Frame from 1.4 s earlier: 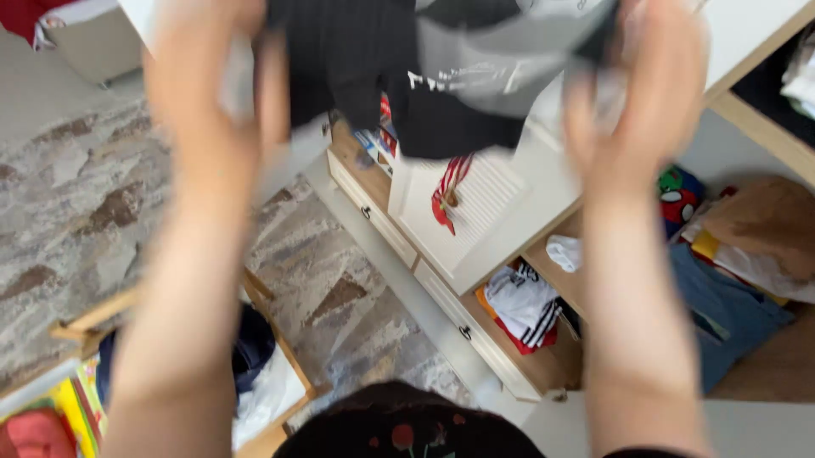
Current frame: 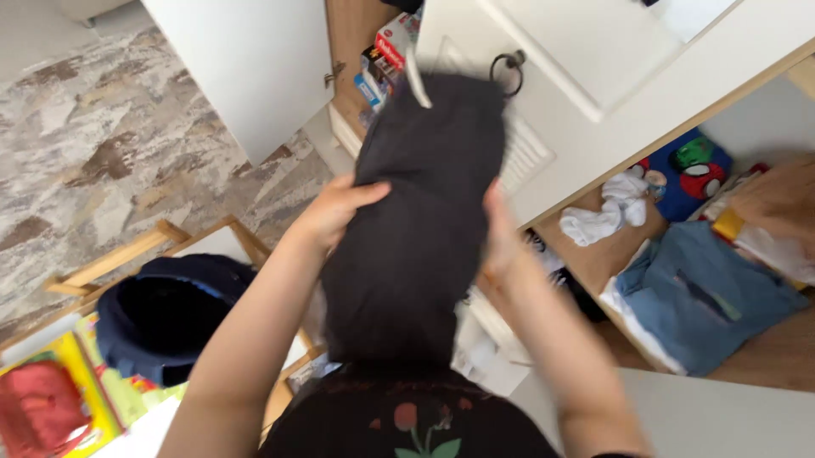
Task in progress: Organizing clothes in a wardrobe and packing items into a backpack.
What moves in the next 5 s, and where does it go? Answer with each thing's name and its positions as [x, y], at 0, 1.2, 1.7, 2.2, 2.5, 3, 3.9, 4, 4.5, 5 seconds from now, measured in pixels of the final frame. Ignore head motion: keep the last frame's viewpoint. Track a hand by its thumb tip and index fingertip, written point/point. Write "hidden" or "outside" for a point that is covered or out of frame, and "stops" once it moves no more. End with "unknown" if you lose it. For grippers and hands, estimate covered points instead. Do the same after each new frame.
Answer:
dark gray drawstring pants: [414, 210] [411, 185] [760, 267] outside outside outside hidden hidden hidden hidden
navy Puma backpack: [168, 316] [168, 316] [168, 316] [168, 316] [168, 316] [168, 316] [168, 316] [168, 316] [158, 281] [190, 288]
left hand: [385, 197]/[394, 183] [331, 182]/[376, 170] [660, 183]/[703, 223] outside outside outside [253, 231]/[244, 211] [211, 272]/[209, 257] [184, 307]/[144, 296] [159, 311]/[128, 308]
right hand: [502, 175]/[477, 166] [487, 253]/[483, 225] outside outside outside outside [302, 162]/[279, 134] [257, 196]/[233, 180] [208, 292]/[193, 274] [234, 297]/[233, 266]

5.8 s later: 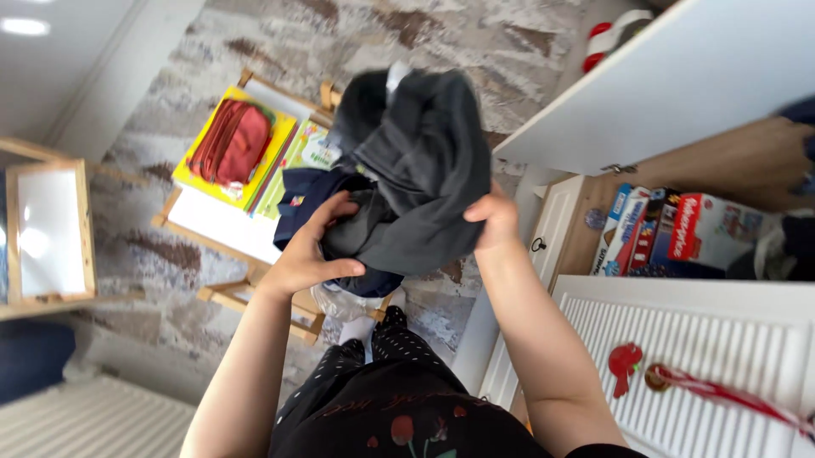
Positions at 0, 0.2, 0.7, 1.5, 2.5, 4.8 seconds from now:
navy Puma backpack: [306, 210] [334, 233] [310, 196] [310, 196] hidden hidden
dark gray zip jacket: [414, 172] [497, 180] [609, 276] [778, 281] outside outside
white wardrobe door with red ornament: [694, 363] [694, 363] [694, 363] [694, 363] outside outside
left hand: [360, 268]/[344, 191] [384, 273]/[392, 209] [641, 214]/[652, 192] outside outside outside
right hand: [479, 212]/[452, 158] [563, 236]/[543, 160] [734, 318]/[761, 299] [814, 252]/outside [695, 226]/[698, 249] outside

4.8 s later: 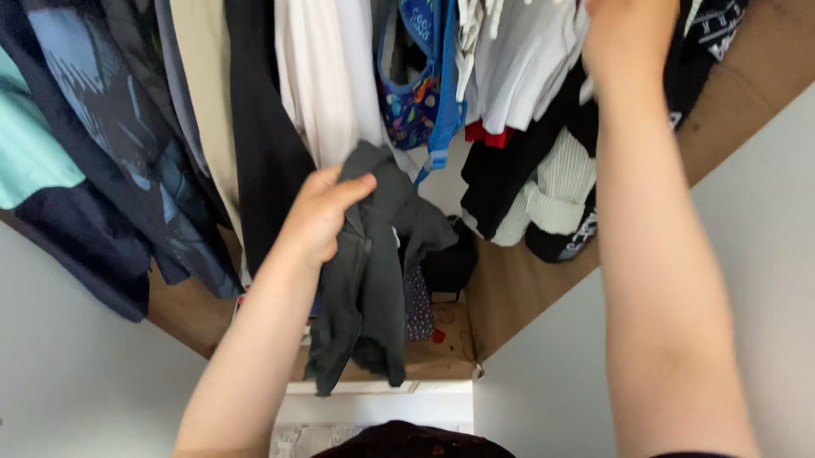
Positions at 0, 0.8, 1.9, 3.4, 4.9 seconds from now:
dark gray zip jacket: [372, 261] [281, 353] [321, 322] [367, 314] hidden
white clothes hanger: hidden [349, 324] [411, 230] [387, 227] hidden
left hand: [372, 180]/[383, 170] [303, 283]/[337, 241] [355, 223]/[355, 214] [325, 239]/[317, 225] [570, 10]/outside
right hand: outside [377, 323]/[372, 321] [444, 300]/[476, 290] [447, 275]/[448, 215] unknown

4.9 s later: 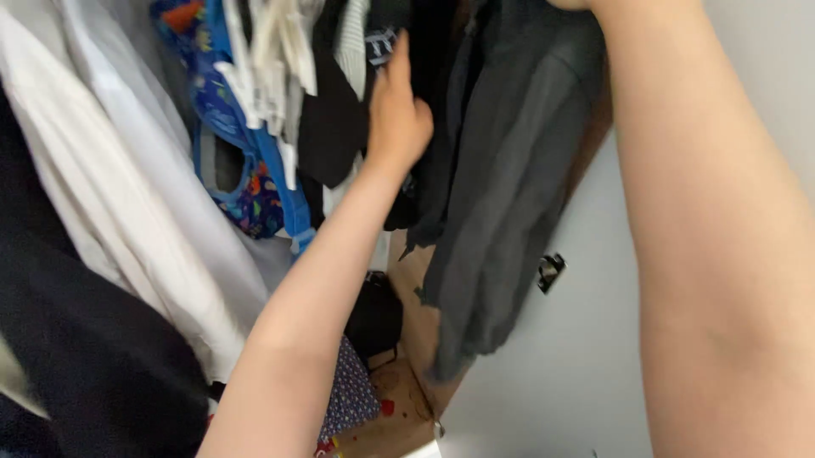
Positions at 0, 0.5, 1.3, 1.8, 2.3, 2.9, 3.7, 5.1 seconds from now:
dark gray zip jacket: hidden [481, 145] [498, 149] hidden hidden hidden hidden hidden
left hand: [408, 94]/[390, 26] [439, 169]/[439, 114] [439, 306]/[443, 302] outside outside outside outside outside

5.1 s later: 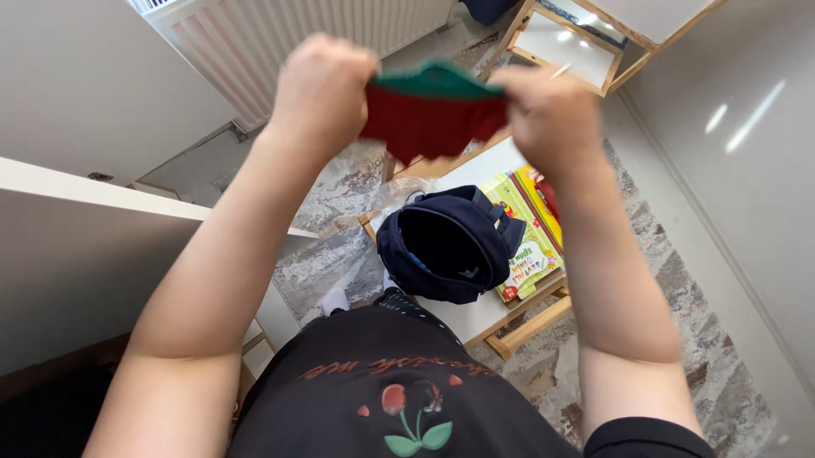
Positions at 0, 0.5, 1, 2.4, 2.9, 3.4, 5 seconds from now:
red boxer briefs with green waistband: [433, 112] [408, 217] [382, 78] [300, 299] [263, 266] [269, 233] [256, 229]
white wardrobe door with red ornament: [89, 254] [89, 254] [89, 254] outside [143, 354] stops
white drawer with ring handle: [194, 253] [194, 253] [194, 253] [194, 253] [194, 253] [214, 263] [266, 247]
left hand: [354, 84]/[368, 78] [346, 144]/[364, 145] [375, 134]/[391, 98] [275, 404]/[251, 396] [233, 293]/[218, 288] [242, 261]/[215, 258] [305, 216]/[287, 221]
right hand: [508, 96]/[490, 86] [493, 158]/[477, 149] [394, 116]/[390, 81] [274, 328]/[265, 318] [208, 255]/[204, 249] [225, 220]/[219, 217] unknown

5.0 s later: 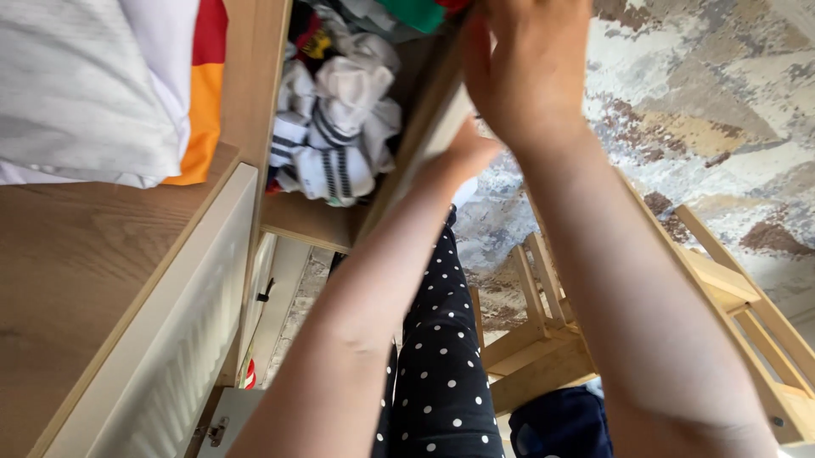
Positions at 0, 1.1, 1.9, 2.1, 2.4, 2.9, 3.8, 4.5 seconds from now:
navy Puma backpack: [560, 424] [560, 424] [534, 372] [571, 419] outside outside [304, 435] [271, 397]
white drawer with ring handle: [414, 140] [303, 71] stops
left hand: [513, 132]/[479, 80] [509, 406]/[535, 369] outside outside unknown

